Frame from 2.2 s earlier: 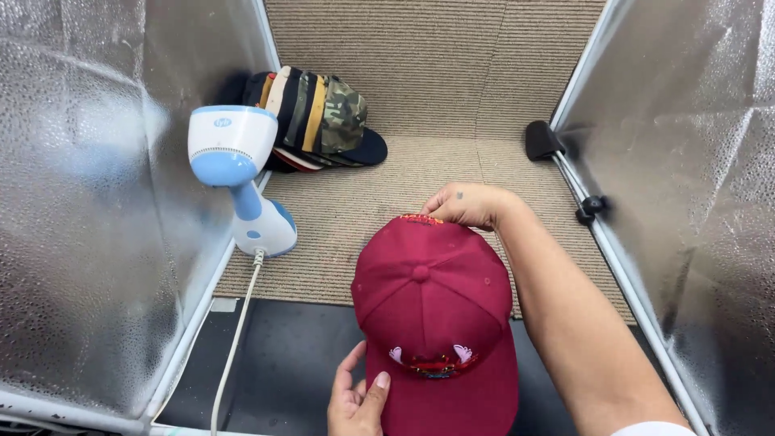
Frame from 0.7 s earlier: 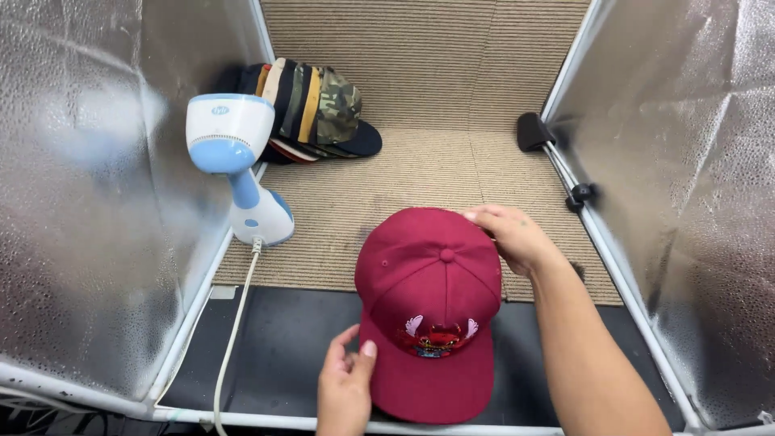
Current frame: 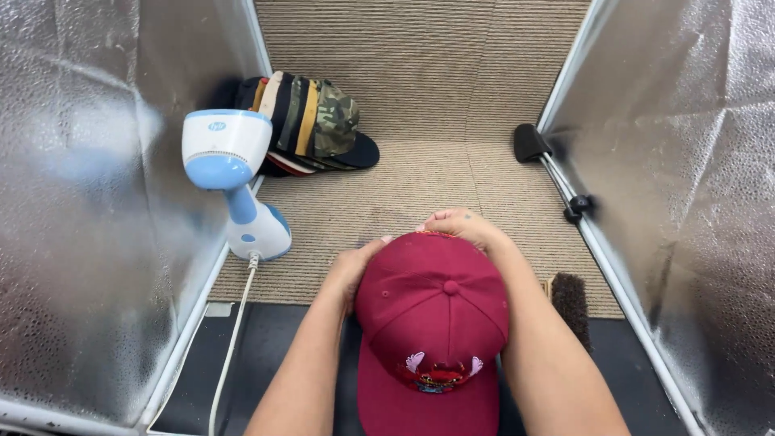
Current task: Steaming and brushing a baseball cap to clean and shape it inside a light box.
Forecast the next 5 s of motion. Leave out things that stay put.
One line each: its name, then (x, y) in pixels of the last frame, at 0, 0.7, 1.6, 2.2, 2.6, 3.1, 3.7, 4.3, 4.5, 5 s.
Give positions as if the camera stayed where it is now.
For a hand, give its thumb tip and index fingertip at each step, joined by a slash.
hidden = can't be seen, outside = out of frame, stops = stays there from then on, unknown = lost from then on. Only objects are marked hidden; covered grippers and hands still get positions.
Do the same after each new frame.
maroon baseball cap: (431, 329) (430, 339) (435, 335) (433, 339) (435, 300) (431, 280) stops
left hand: (397, 243)/(389, 254) (369, 247)/(366, 255) (358, 301)/(348, 306) (356, 304)/(347, 310) (358, 246)/(367, 233) (392, 192)/(389, 202) (413, 207)/(408, 207) (382, 205)/(381, 195) (395, 210)/(394, 199) (255, 203)/(202, 202)
right hand: (421, 228)/(420, 228) (438, 234)/(436, 234) (417, 245)/(413, 256) (478, 201)/(468, 224) (489, 222)/(461, 213) (477, 201)/(455, 206) (487, 212)/(472, 214) (473, 199)/(458, 191) (483, 209)/(456, 212) (505, 243)/(505, 222)

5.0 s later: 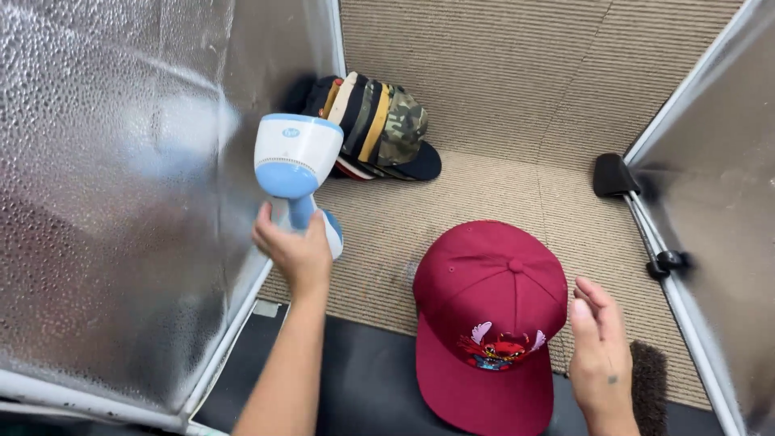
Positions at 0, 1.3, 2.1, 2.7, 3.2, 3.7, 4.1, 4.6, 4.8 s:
maroon baseball cap: (488, 321) (477, 306) (481, 303) (480, 304) (479, 315) (481, 312) (479, 310) (478, 305) (482, 304)
white and blue handheld steamer: (298, 196) (452, 173) (382, 169) (482, 171) (378, 172) (492, 168) (390, 166) (460, 164) (445, 163)
left hand: (316, 214)/(267, 207) (490, 197)/(482, 184) (419, 203)/(409, 184) (513, 205)/(512, 191) (414, 205)/(403, 192) (534, 210)/(529, 193) (430, 203)/(423, 182) (484, 186)/(478, 186) (466, 187)/(456, 178)
right hand: (581, 306)/(582, 279) (483, 348)/(501, 304) (481, 349)/(503, 304) (484, 350)/(504, 303) (487, 347)/(502, 300) (484, 349)/(504, 302) stops

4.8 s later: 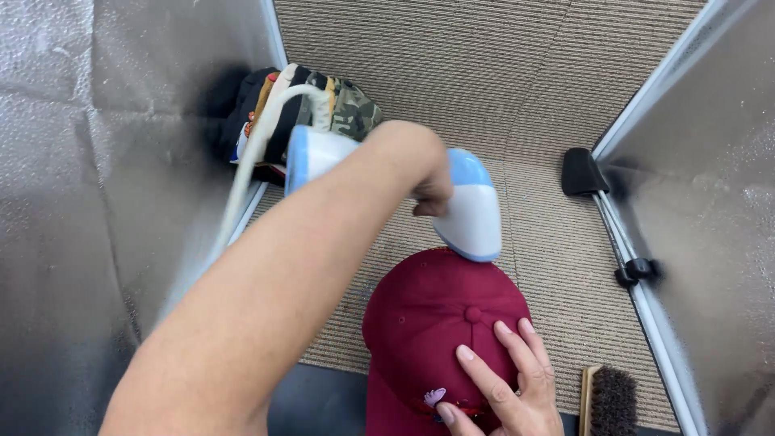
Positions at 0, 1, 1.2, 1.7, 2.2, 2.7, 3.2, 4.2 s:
maroon baseball cap: (441, 339) (438, 363) (438, 366) (437, 360) (436, 347) (436, 356) (438, 365) (438, 371)
white and blue handheld steamer: (394, 182) (289, 383) (286, 394) (287, 364) (307, 298) (273, 291) (299, 256) (334, 230)
left hand: (417, 213)/(408, 196) (333, 343)/(324, 345) (331, 357)/(319, 364) (330, 335)/(326, 327) (352, 281)/(348, 273) (323, 297)/(309, 263) (353, 238)/(366, 242) (377, 225)/(376, 218)
right hand: (443, 397)/(466, 354) (467, 335)/(477, 284) (467, 333)/(476, 283) (464, 337)/(476, 283) (459, 340)/(475, 284) (446, 348)/(474, 264) stops

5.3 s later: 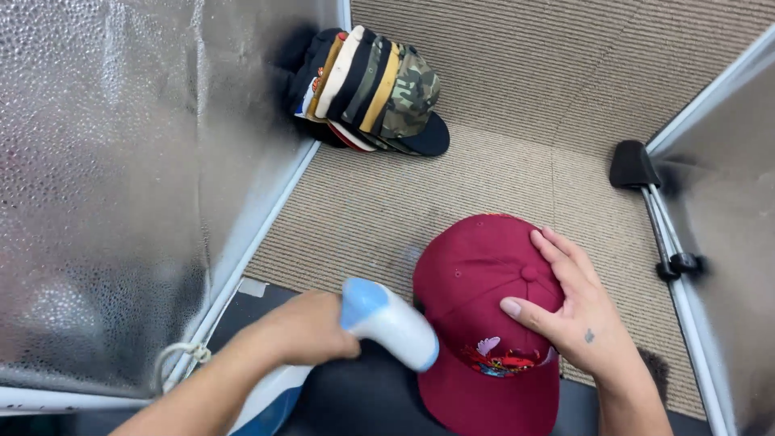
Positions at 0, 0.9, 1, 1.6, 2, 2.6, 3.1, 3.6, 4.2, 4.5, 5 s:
maroon baseball cap: (487, 321) (486, 313) (484, 313) (495, 322) (572, 425) (487, 330) (478, 329) (478, 289) (499, 309) (501, 306) (514, 288)
white and blue handheld steamer: (321, 345) (320, 302) (320, 301) (316, 313) (539, 379) (728, 334) (688, 361) (581, 336) (380, 316) (377, 322) (387, 314)
left hand: (351, 352)/(343, 340) (362, 293)/(358, 287) (363, 290)/(358, 283) (376, 303)/(354, 282) (574, 433)/(545, 334) (544, 347)/(538, 287) (498, 366)/(486, 281) outside/(598, 311) (386, 302)/(411, 268) (381, 301)/(407, 256) (408, 300)/(410, 284)
right hand: (506, 303)/(533, 235) (506, 298)/(531, 234) (503, 298)/(530, 235) (527, 282)/(565, 239) outside/(546, 361) (680, 312)/(680, 301) (637, 332)/(654, 349) (603, 370)/(597, 293) (568, 294)/(586, 250) (579, 264)/(573, 244) (564, 215)/(559, 219)

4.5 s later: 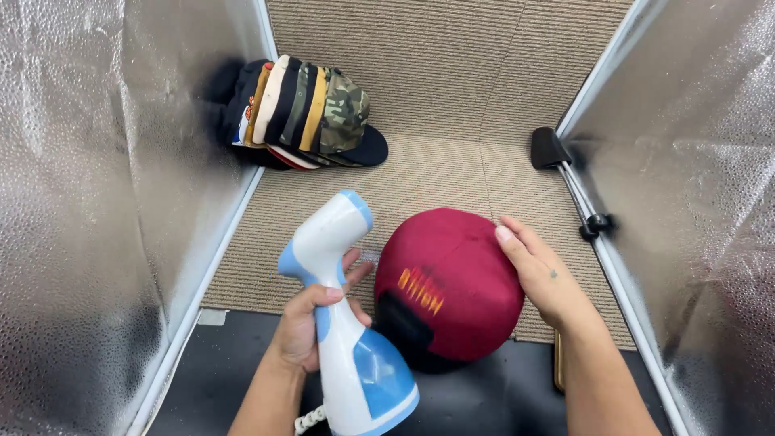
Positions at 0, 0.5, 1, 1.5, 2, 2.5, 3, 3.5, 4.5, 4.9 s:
maroon baseball cap: (449, 281) (460, 265) (465, 252) (487, 262) (491, 265) (458, 257) (449, 257) (453, 258) (445, 264) (446, 266)
white and blue handheld steamer: (339, 315) (347, 307) (331, 276) (349, 279) (353, 264) (303, 289) (320, 346) (348, 349) (298, 277) (311, 193)
left hand: (338, 293)/(359, 252) (364, 289)/(366, 277) (350, 296)/(349, 267) (401, 269)/(410, 245) (415, 244)/(422, 239) (354, 278)/(352, 252) (359, 326)/(352, 297) (381, 338)/(373, 336) (339, 273)/(339, 245) (349, 218)/(352, 169)
right hand: (501, 230)/(500, 217) (488, 193)/(487, 198) (456, 193)/(450, 185) (450, 190)/(440, 190) (452, 193)/(441, 187) (454, 192)/(442, 186) (452, 195)/(439, 190) (436, 199)/(433, 197) (441, 188)/(438, 194) (459, 189)/(455, 205)

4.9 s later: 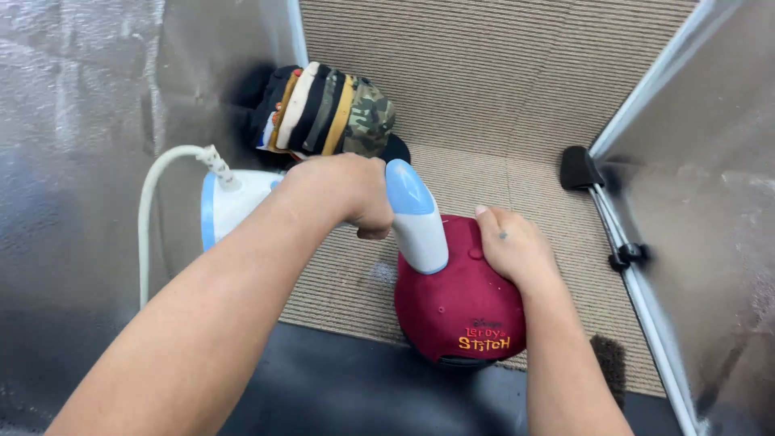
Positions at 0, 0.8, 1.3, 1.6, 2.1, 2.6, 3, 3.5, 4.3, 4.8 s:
white and blue handheld steamer: (327, 208) (335, 203) (306, 262) (313, 277) (329, 325) (327, 306) (320, 343) (380, 412) (418, 418) (406, 413)
left hand: (363, 237)/(371, 185) (370, 226)/(373, 206) (352, 281)/(347, 238) (351, 275)/(341, 238) (366, 309)/(360, 304) (362, 295)/(360, 286) (357, 326)/(350, 324) (405, 388)/(399, 383) (433, 417)/(432, 425) (422, 408)/(420, 410)
right hand: (480, 210)/(475, 226) (485, 214)/(478, 231) (487, 212)/(484, 228) (483, 214)/(482, 229) (487, 213)/(490, 229) (485, 214)/(484, 234) (486, 211)/(491, 241) (487, 208)/(493, 243) (487, 210)/(493, 238) (484, 209)/(491, 237)

